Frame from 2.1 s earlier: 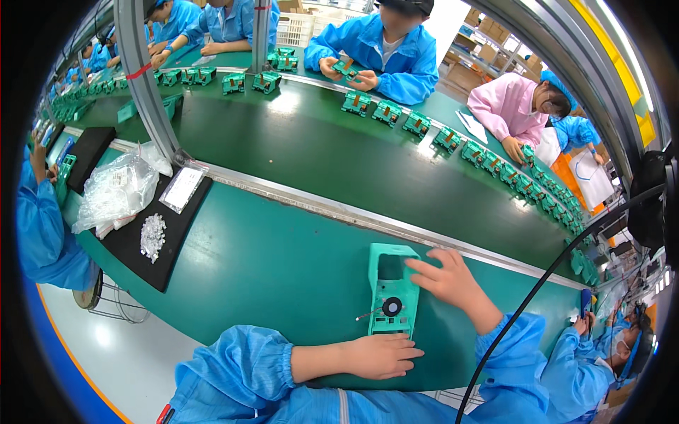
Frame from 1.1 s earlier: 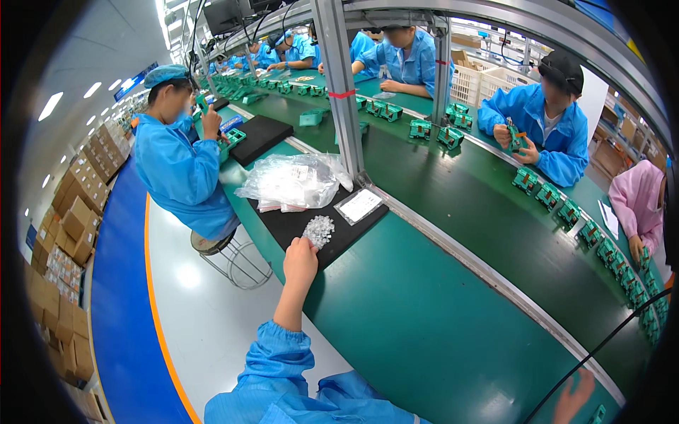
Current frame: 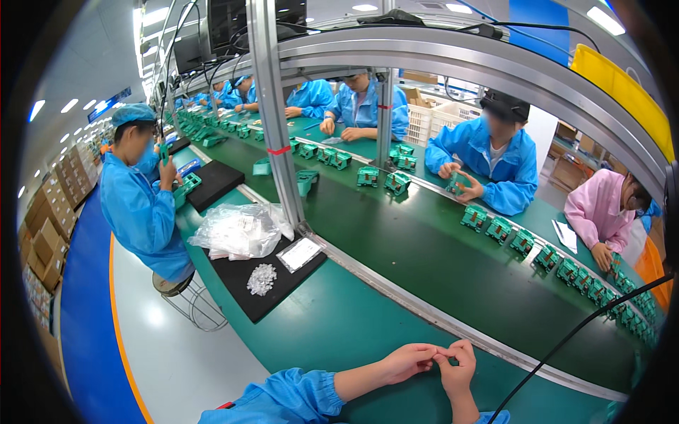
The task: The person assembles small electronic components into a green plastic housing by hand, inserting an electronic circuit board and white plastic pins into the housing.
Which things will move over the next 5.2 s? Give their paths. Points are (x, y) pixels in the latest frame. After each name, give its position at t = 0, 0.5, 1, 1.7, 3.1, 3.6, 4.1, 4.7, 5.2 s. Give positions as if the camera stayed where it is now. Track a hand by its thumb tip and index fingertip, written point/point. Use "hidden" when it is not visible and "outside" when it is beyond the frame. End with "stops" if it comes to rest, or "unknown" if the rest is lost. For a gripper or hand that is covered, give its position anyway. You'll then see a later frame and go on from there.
green plastic housing with black speaker: (306, 180) (306, 180) (306, 180) (306, 180) (440, 393) (441, 390) stops
left hand: (435, 351)/(442, 352) (429, 342)/(430, 346) (432, 348)/(436, 350) (428, 329)/(432, 334) (405, 352)/(419, 356) outside stops
right hand: (436, 356)/(441, 352) (442, 350)/(442, 348) (436, 351)/(436, 347) (445, 351)/(449, 353) (465, 378)/(470, 378) (457, 387)/(461, 388) stops

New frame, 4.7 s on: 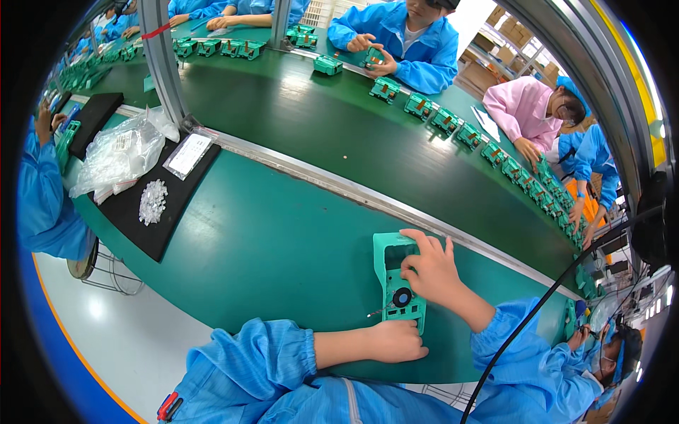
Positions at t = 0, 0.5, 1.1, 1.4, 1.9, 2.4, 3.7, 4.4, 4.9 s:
green plastic housing with black speaker: (399, 285) (399, 284) (399, 285) (400, 284) (400, 285) (403, 285) (555, 308) (555, 308) hidden
left hand: (410, 352)/(412, 349) (410, 353)/(412, 350) (409, 353)/(411, 350) (411, 353)/(414, 350) (407, 350)/(409, 346) (403, 349)/(409, 346) (363, 237)/(383, 220) (370, 236)/(373, 243) (374, 238)/(377, 245)
right hand: (409, 274)/(412, 275) (410, 275)/(415, 275) (410, 276)/(413, 277) (410, 277)/(415, 278) (409, 271)/(412, 262) (415, 265)/(410, 256) (378, 250)/(384, 247) (381, 243)/(385, 242) (381, 245)/(387, 244)

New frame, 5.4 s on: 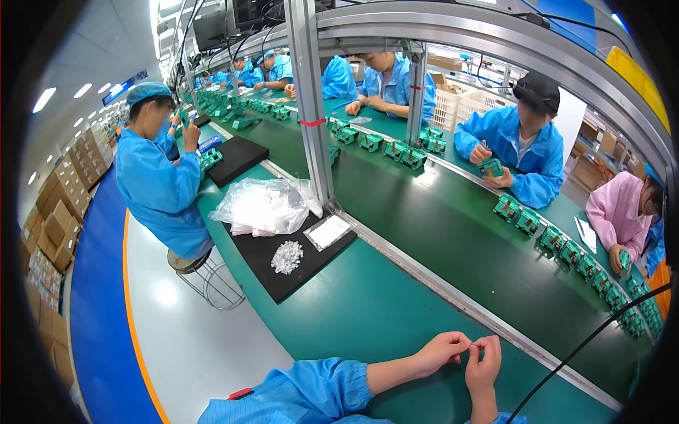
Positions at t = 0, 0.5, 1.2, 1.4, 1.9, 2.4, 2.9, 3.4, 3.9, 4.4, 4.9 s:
green plastic housing with black speaker: (333, 155) (333, 155) (327, 158) (326, 158) (464, 196) (487, 369) (462, 366) (460, 365) (462, 365) (561, 416) hidden
left hand: (469, 341)/(469, 349) (436, 280)/(445, 270) (338, 173)/(338, 168) (331, 168)/(331, 167) (422, 219)/(423, 207) (453, 373)/(470, 372) outside outside outside (324, 292)/(333, 283) (276, 295)/(275, 282)
right hand: (473, 347)/(477, 349) (471, 346)/(473, 349) (469, 355)/(471, 356) (467, 354)/(469, 355) (491, 351)/(490, 353) (488, 394)/(491, 396) (473, 372)/(477, 373) (475, 367)/(478, 364) (496, 366)/(491, 360) outside (584, 406)/(594, 401)

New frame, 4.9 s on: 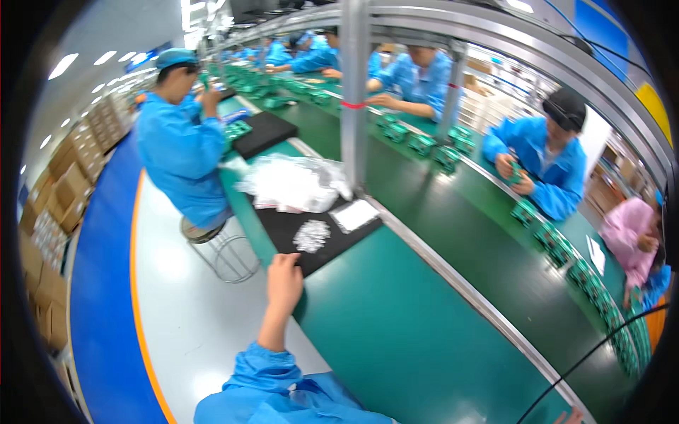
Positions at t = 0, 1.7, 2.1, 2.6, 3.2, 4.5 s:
small bunch of white plastic pins: hidden (309, 238) (305, 234) (420, 296) hidden (445, 330)
left hand: (297, 269)/(297, 256) (308, 242)/(306, 241) (302, 235)/(303, 232) (415, 291)/(417, 290) (455, 324)/(462, 324) (454, 315)/(461, 312)
right hand: (568, 412)/(577, 410) (385, 375)/(384, 373) (383, 373)/(383, 371) (444, 331)/(454, 317) (465, 325)/(463, 317) (518, 356)/(520, 355)

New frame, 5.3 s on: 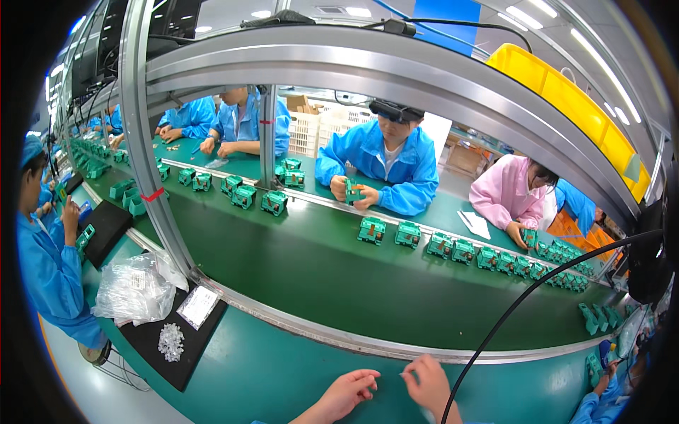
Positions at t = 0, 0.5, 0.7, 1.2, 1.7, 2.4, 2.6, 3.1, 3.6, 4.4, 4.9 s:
left hand: (369, 379)/(373, 377) (358, 367)/(358, 373) (356, 368)/(356, 373) (339, 362)/(344, 360) (330, 359)/(334, 354) (360, 363)/(372, 365) (366, 364)/(373, 367) (350, 362)/(353, 367) (363, 359)/(364, 367) (362, 353)/(364, 361) (362, 355)/(366, 362)
right hand: (403, 377)/(408, 374) (364, 371)/(366, 366) (364, 372)/(366, 368) (370, 367)/(374, 367) (370, 369)/(373, 369) (375, 362)/(379, 362) (376, 362)/(378, 362) (359, 365)/(363, 365) (368, 362)/(372, 361) stops

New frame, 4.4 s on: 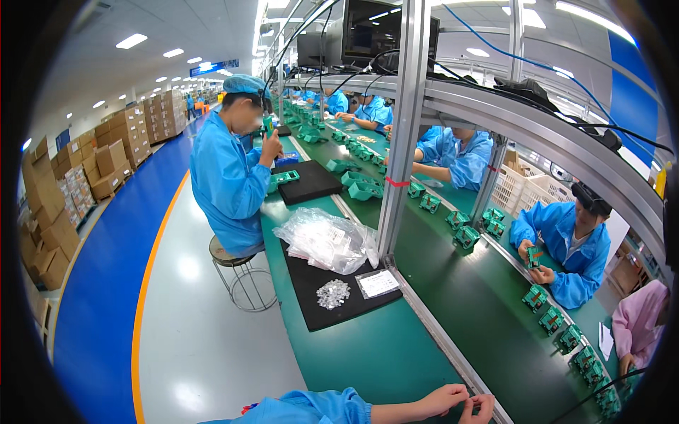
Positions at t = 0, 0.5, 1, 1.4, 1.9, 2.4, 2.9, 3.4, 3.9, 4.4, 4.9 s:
left hand: (467, 393)/(463, 401) (467, 395)/(464, 402) (458, 399)/(472, 391) (454, 412)/(467, 419) (467, 409)/(486, 415) (465, 411)/(483, 417) (459, 412)/(480, 421) (451, 409)/(475, 420) (448, 403)/(466, 408) (449, 398)/(472, 411) (450, 398)/(472, 417)
right hand: (471, 398)/(473, 400) (472, 398)/(473, 400) (455, 410)/(458, 411) (438, 417)/(442, 416) (445, 412)/(453, 406) (443, 411)/(447, 408) (437, 411)/(442, 408) (438, 413)/(447, 409) (445, 407)/(452, 403) (457, 405)/(462, 401) (468, 403)/(473, 401)

